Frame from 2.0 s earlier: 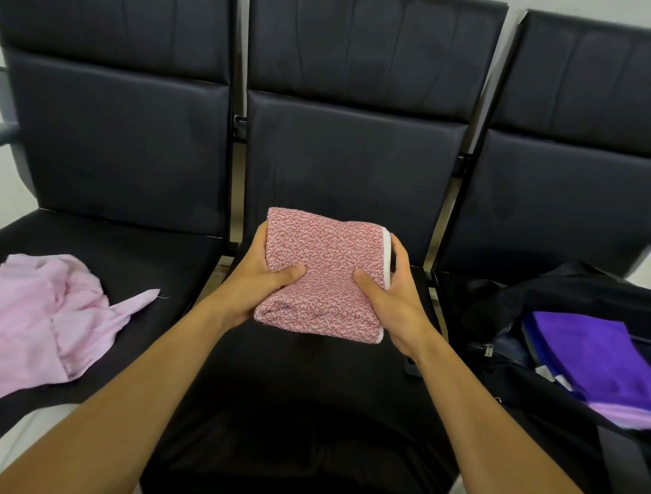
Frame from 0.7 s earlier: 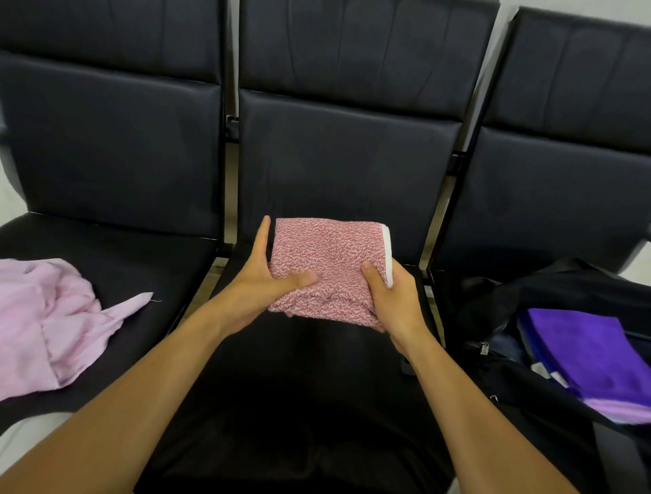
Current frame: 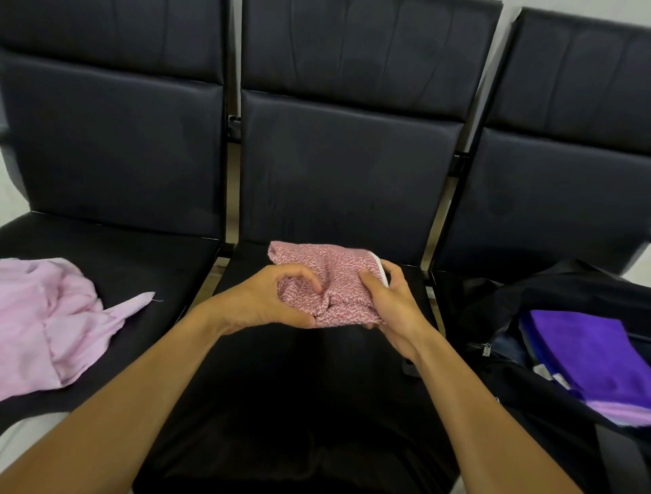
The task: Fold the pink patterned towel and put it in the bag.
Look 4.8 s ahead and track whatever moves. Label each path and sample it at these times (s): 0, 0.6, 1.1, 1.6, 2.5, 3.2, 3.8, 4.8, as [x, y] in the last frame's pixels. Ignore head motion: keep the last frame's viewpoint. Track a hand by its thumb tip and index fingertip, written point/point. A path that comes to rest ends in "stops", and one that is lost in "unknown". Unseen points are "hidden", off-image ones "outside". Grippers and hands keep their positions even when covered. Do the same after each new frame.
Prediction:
pink patterned towel: [331, 282] [329, 276] [329, 275] [320, 280] [314, 281] [314, 279] [371, 292] [640, 340]
left hand: [317, 325]/[325, 296] [293, 278]/[298, 275] [302, 253]/[319, 252] [303, 265]/[296, 239] [300, 260]/[303, 254] [304, 264]/[292, 233] [341, 312]/[326, 243] [606, 349]/[561, 282]
right hand: [360, 267]/[368, 258] [383, 261]/[351, 274] [353, 273]/[364, 248] [347, 282]/[360, 257] [358, 266]/[351, 258] [344, 272]/[337, 276] [398, 271]/[398, 267] outside

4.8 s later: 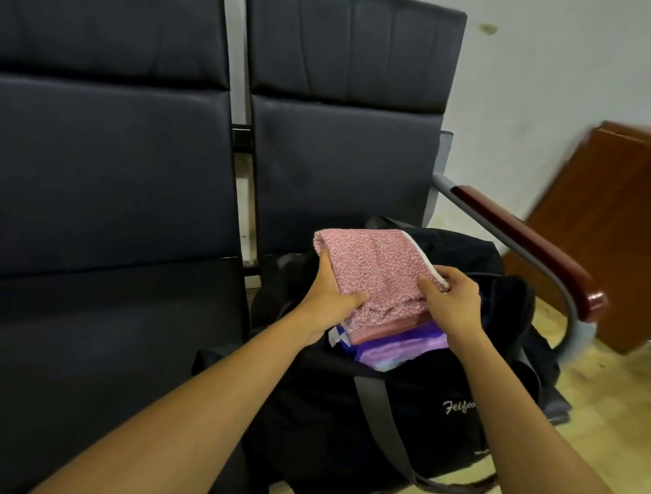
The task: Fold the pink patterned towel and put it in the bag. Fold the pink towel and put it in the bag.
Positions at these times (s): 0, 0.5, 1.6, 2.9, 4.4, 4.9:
pink patterned towel: [378, 280] [402, 315] outside stops
left hand: [368, 296]/[331, 241] [372, 264]/[355, 236] [169, 263]/[167, 280] outside outside outside
right hand: [424, 277]/[425, 271] [384, 257]/[390, 244] [200, 257]/[219, 276] outside unknown

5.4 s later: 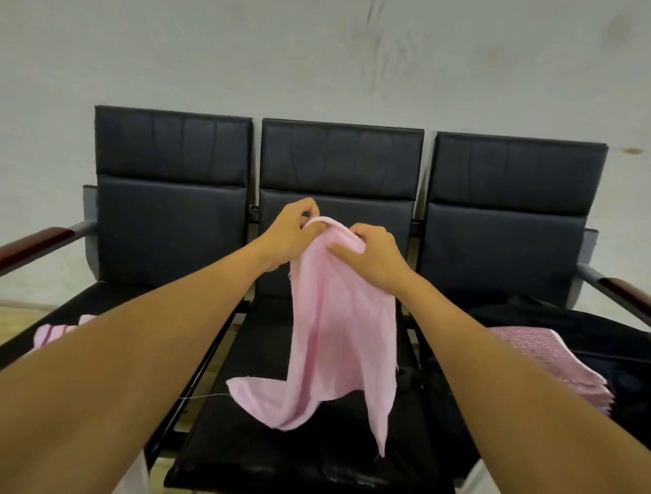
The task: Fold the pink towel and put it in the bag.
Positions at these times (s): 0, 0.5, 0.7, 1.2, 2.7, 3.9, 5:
plain light pink towel: [334, 326] [312, 315] [318, 336] [307, 340] [314, 339] [301, 336] [316, 215]
left hand: [324, 221]/[319, 227] [276, 244]/[276, 257] [333, 281]/[335, 253] [330, 266]/[333, 257] [307, 277]/[287, 281] [277, 273]/[272, 283] [258, 153]/[262, 159]
right hand: [330, 242]/[340, 248] [359, 247]/[371, 256] [330, 247]/[347, 261] [323, 254]/[326, 248] [326, 286]/[369, 291] [340, 323]/[363, 310] [384, 161]/[375, 159]

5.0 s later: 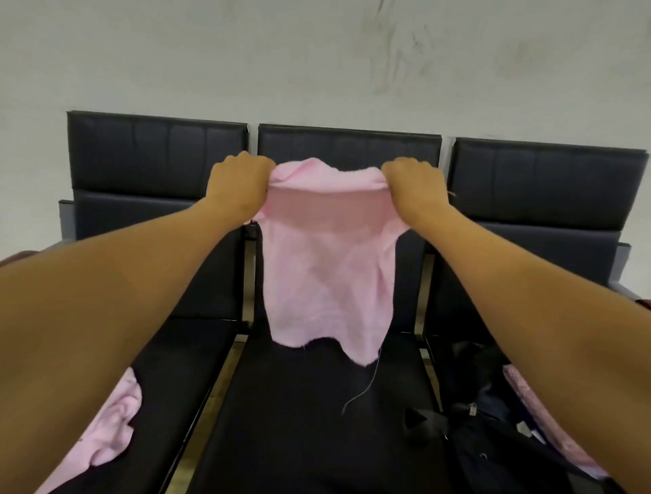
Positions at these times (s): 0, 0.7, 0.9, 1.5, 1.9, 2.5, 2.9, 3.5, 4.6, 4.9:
plain light pink towel: [328, 260] [321, 351] [317, 429] [313, 482] [315, 483] [314, 464] [316, 454] [320, 441] [320, 440] [317, 431]
left hand: [254, 178]/[259, 185] [277, 331]/[268, 321] [277, 388]/[264, 378] [277, 454]/[259, 459] outside [258, 402]/[260, 401] [262, 368]/[266, 359] [271, 355]/[268, 350] [263, 365]/[262, 366] [255, 359]/[258, 362]
right hand: [406, 185]/[395, 182] [377, 333]/[387, 320] [369, 397]/[376, 383] [365, 482]/[391, 471] outside/[400, 492] [371, 414]/[381, 422] [389, 384]/[390, 385] [394, 377]/[397, 378] [397, 362]/[398, 359] [401, 356]/[400, 354]

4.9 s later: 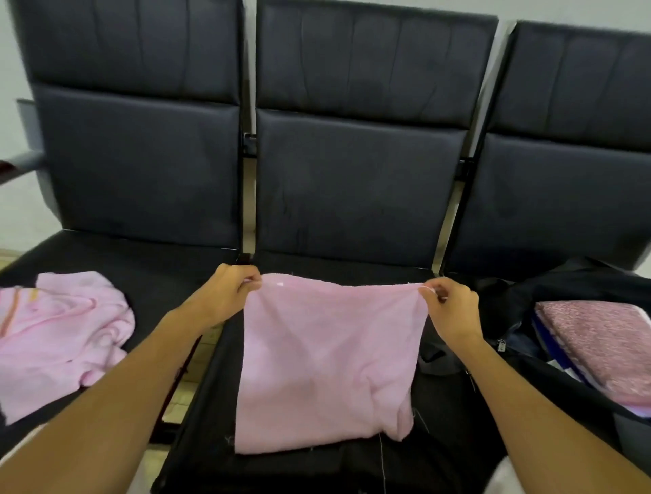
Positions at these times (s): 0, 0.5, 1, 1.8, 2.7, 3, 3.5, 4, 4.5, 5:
plain light pink towel: [328, 362] [308, 330] [339, 279] [321, 330] [336, 356] [337, 357] [337, 361] [345, 328] [340, 312] [349, 301]
left hand: [257, 284]/[261, 288] [215, 263]/[219, 235] [224, 221]/[233, 215] [224, 260]/[229, 258] [335, 305]/[338, 297] [335, 308]/[345, 296] [344, 308]/[340, 310] [316, 275]/[305, 280] [309, 250]/[302, 240] [312, 240]/[298, 230]
right hand: [425, 287]/[423, 286] [441, 272]/[444, 249] [463, 247]/[460, 233] [419, 274]/[419, 276] [345, 303]/[338, 296] [347, 306]/[339, 297] [346, 318]/[339, 302] [390, 272]/[382, 263] [415, 250]/[416, 238] [419, 245]/[419, 233]

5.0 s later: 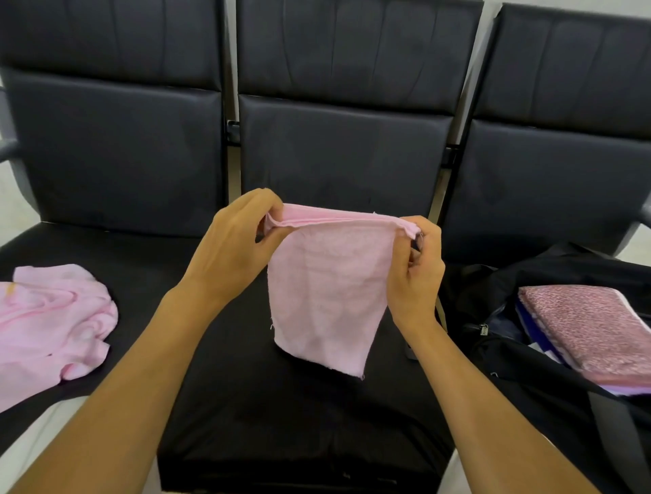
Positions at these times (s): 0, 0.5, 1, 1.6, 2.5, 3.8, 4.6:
plain light pink towel: [331, 287] [336, 299] [309, 298] [288, 288] [335, 303] [280, 290] [276, 291]
left hand: [292, 226]/[277, 216] [288, 219]/[299, 220] [283, 209]/[304, 213] [251, 202]/[268, 207] [299, 260]/[314, 285] [248, 225]/[246, 201] [248, 225]/[252, 214]
right hand: [399, 230]/[400, 218] [399, 230]/[388, 237] [358, 250]/[337, 258] [320, 290]/[313, 290] [361, 252]/[352, 251] [326, 277]/[315, 263] [317, 285]/[306, 267]

